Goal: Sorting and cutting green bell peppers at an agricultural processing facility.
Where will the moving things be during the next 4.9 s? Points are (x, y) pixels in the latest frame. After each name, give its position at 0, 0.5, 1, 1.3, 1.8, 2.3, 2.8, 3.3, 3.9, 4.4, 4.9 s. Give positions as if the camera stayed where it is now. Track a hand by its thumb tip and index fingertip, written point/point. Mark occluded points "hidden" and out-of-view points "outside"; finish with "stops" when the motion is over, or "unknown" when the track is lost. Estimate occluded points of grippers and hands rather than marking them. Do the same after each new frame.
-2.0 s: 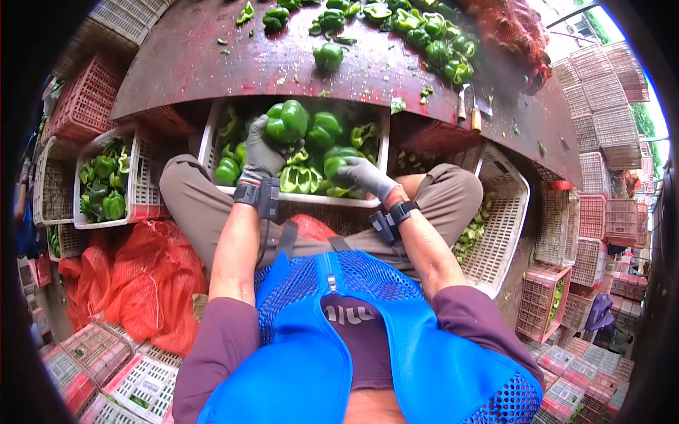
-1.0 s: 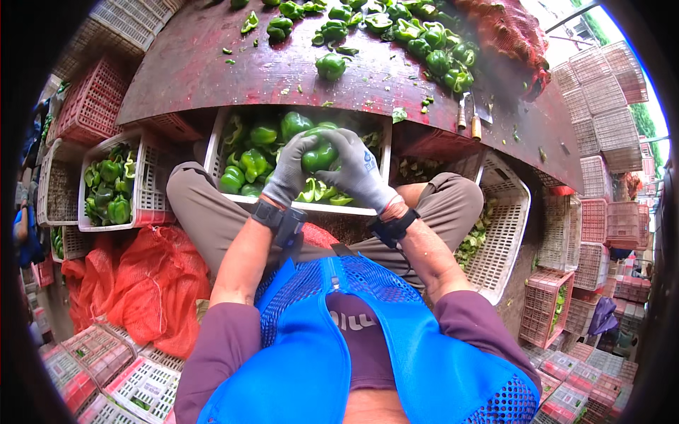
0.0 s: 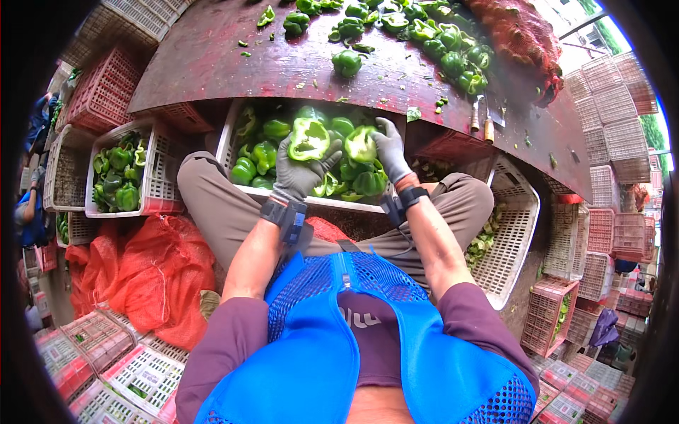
glossy green bell pepper: (333, 142) (320, 158) (369, 148) (333, 161) (333, 163) (328, 150) (336, 138) hidden hidden hidden hidden
round green bell pepper: (347, 64) (347, 64) (347, 64) (347, 64) (347, 64) (347, 64) (347, 64) (321, 51) (347, 137) (349, 160) (387, 161)
left hand: (287, 133)/(317, 124) (318, 157)/(306, 139) (338, 159)/(330, 149) (319, 139)/(333, 137) (324, 145)/(339, 144) (323, 143)/(317, 127) (354, 170)/(360, 144) (344, 155)/(348, 128) (340, 116)/(350, 120) (344, 142)/(358, 145) (392, 148)/(382, 157)
right hand: (372, 126)/(374, 113) (390, 143)/(395, 136) (365, 158)/(376, 144) (339, 168)/(337, 143) (341, 165)/(340, 146) (380, 122)/(372, 121) (455, 129)/(461, 116) (309, 53)/(315, 39) (346, 108)/(345, 104) (348, 135)/(345, 128) (396, 144)/(393, 147)

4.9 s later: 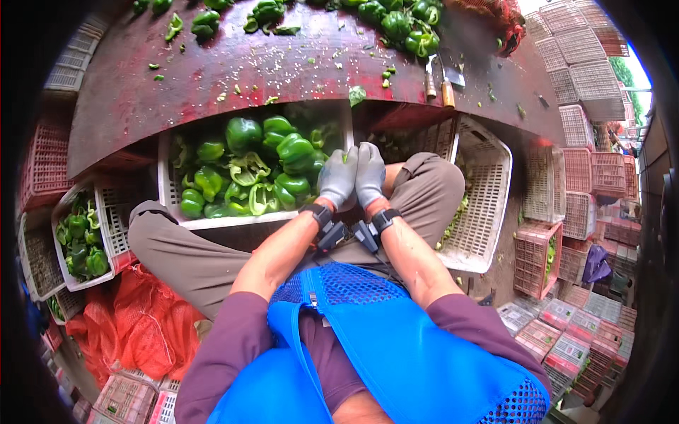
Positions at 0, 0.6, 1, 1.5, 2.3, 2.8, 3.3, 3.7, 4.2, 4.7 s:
round green bell pepper: (351, 159) (349, 157) (319, 155) (313, 179) (320, 143) (325, 155) (325, 209) (322, 205) (300, 146) hidden
left hand: (353, 149)/(344, 157) (349, 149)/(341, 149) (301, 152)/(313, 141) (297, 169)/(309, 162) (336, 159)/(319, 155) (337, 153)/(338, 156) (330, 170)/(351, 174) (337, 165)/(353, 169) (307, 129)/(293, 112) (298, 128)/(294, 99)
right hand: (358, 142)/(355, 142) (364, 136)/(356, 137) (343, 152)/(347, 146) (324, 200)/(314, 186) (336, 146)/(325, 143) (336, 159)/(333, 152) (340, 177)/(335, 164) (332, 148)/(328, 162) (477, 127)/(480, 136) (417, 7)/(424, 5)

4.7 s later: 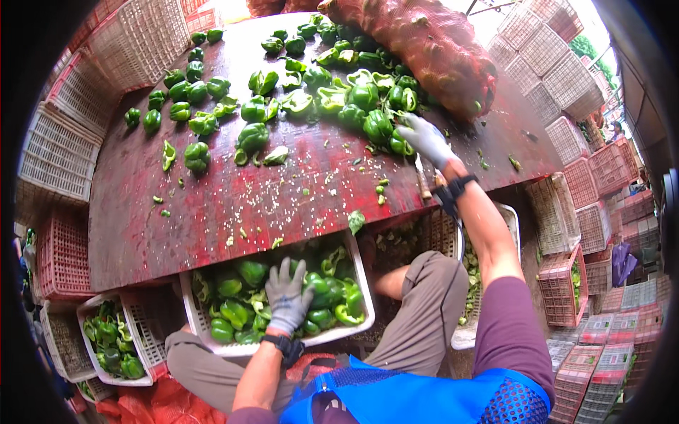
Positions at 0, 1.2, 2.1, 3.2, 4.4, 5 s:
large green bell pepper: (364, 98) (282, 252) (289, 310) (289, 306) hidden hidden
green bell pepper half: hidden hidden (323, 221) (304, 247) (284, 356) (235, 314)
left hand: (307, 288)/(299, 262) (266, 308)/(250, 277) (259, 367)/(283, 352) (295, 343)/(280, 317) (285, 347)/(287, 333) (254, 314)/(239, 294)
right hand: (395, 129)/(401, 117) (269, 322)/(271, 276) (336, 239)/(337, 221) (329, 254)/(327, 247) (297, 345)/(283, 335) (442, 231)/(450, 207)

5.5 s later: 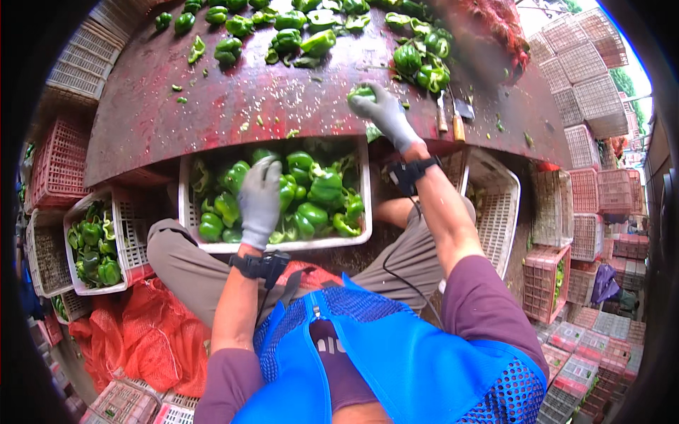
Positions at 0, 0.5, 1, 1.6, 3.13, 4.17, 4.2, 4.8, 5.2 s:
small green bell pepper: (363, 98) (384, 191) (372, 172) (350, 194) (361, 162) hidden hidden hidden hidden
split green bell pepper: (432, 76) (432, 76) (432, 76) (432, 76) (432, 76) (432, 76) (432, 76) (415, 85) (373, 98)
left hand: (281, 164)/(274, 152) (380, 185)/(371, 190) (372, 169)/(363, 172) (333, 178)/(345, 183) (368, 163)/(362, 154) (361, 152)/(353, 145) (362, 152)/(354, 145) (360, 153)/(351, 146) (347, 123)/(339, 114)
right hand: (360, 99)/(363, 88) (392, 174)/(388, 178) (382, 153)/(378, 162) (359, 164)/(351, 175) (489, 175)/(495, 161) (457, 165)/(458, 162) (459, 154)/(460, 152) (426, 73)/(428, 67) (372, 97)/(377, 83)

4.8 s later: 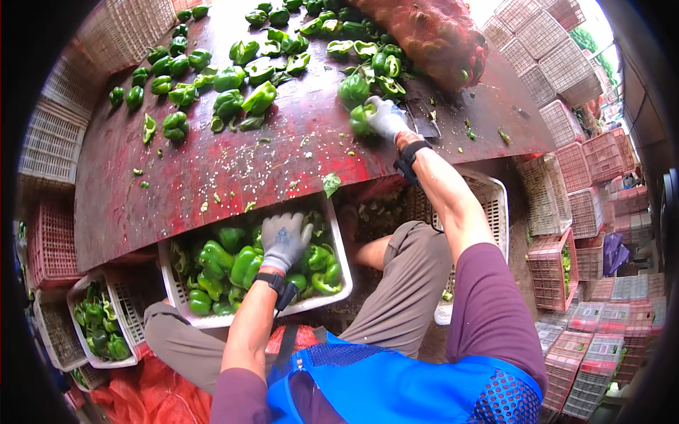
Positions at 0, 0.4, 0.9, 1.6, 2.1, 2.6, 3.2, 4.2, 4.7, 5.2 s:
split green bell pepper: (364, 120) (311, 158) (281, 254) (297, 272) (322, 264) (301, 249) hidden hidden hidden hidden
dark green bell pepper: (353, 90) (353, 90) (353, 90) (353, 90) (353, 90) (353, 90) (353, 90) (353, 90) (353, 90) (330, 97)
light green bell pepper half: hidden hidden (308, 175) (308, 175) (308, 175) (308, 175) (307, 160) (298, 250) hidden hidden
left hand: (307, 224)/(297, 218) (272, 214)/(269, 198) (250, 284)/(266, 274) (274, 295)/(284, 297) (299, 269)/(302, 270) (306, 277)/(298, 265) (327, 276)/(324, 250) (303, 270)/(289, 253) (301, 226)/(288, 210) (290, 228)/(277, 211)
right hand: (364, 111)/(367, 101) (294, 173)/(297, 153) (276, 308)/(258, 280) (282, 308)/(276, 295) (327, 280)/(322, 257) (435, 239)/(436, 215) (290, 182)/(298, 167) (363, 263)/(371, 252) (361, 104)/(380, 91) (296, 87)/(305, 72)

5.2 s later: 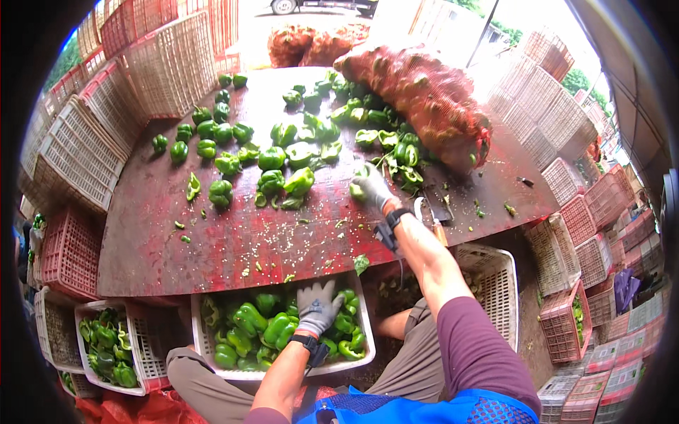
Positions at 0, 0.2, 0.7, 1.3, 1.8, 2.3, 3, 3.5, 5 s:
dark green bell pepper: (361, 185) (340, 207) (317, 312) (322, 322) (319, 319) (339, 323) (322, 306) hidden hidden
torn green bell pepper half: hidden (369, 197) (378, 213) (378, 213) (378, 213) (378, 213) (378, 213) (366, 203) hidden
left hand: (333, 298)/(321, 284) (340, 304)/(327, 286) (306, 353)/(307, 339) (327, 358)/(309, 340) (321, 351)/(306, 335) (329, 349)/(325, 332) (319, 321)/(314, 300) (332, 314)/(331, 288) (226, 303)/(215, 299)
right hand: (339, 180)/(345, 166) (345, 210)/(334, 198) (323, 360)/(321, 341) (326, 366)/(324, 350) (320, 353)/(323, 343) (327, 352)/(328, 346) (443, 297)/(445, 285) (365, 207)/(378, 201) (463, 282)/(468, 267)

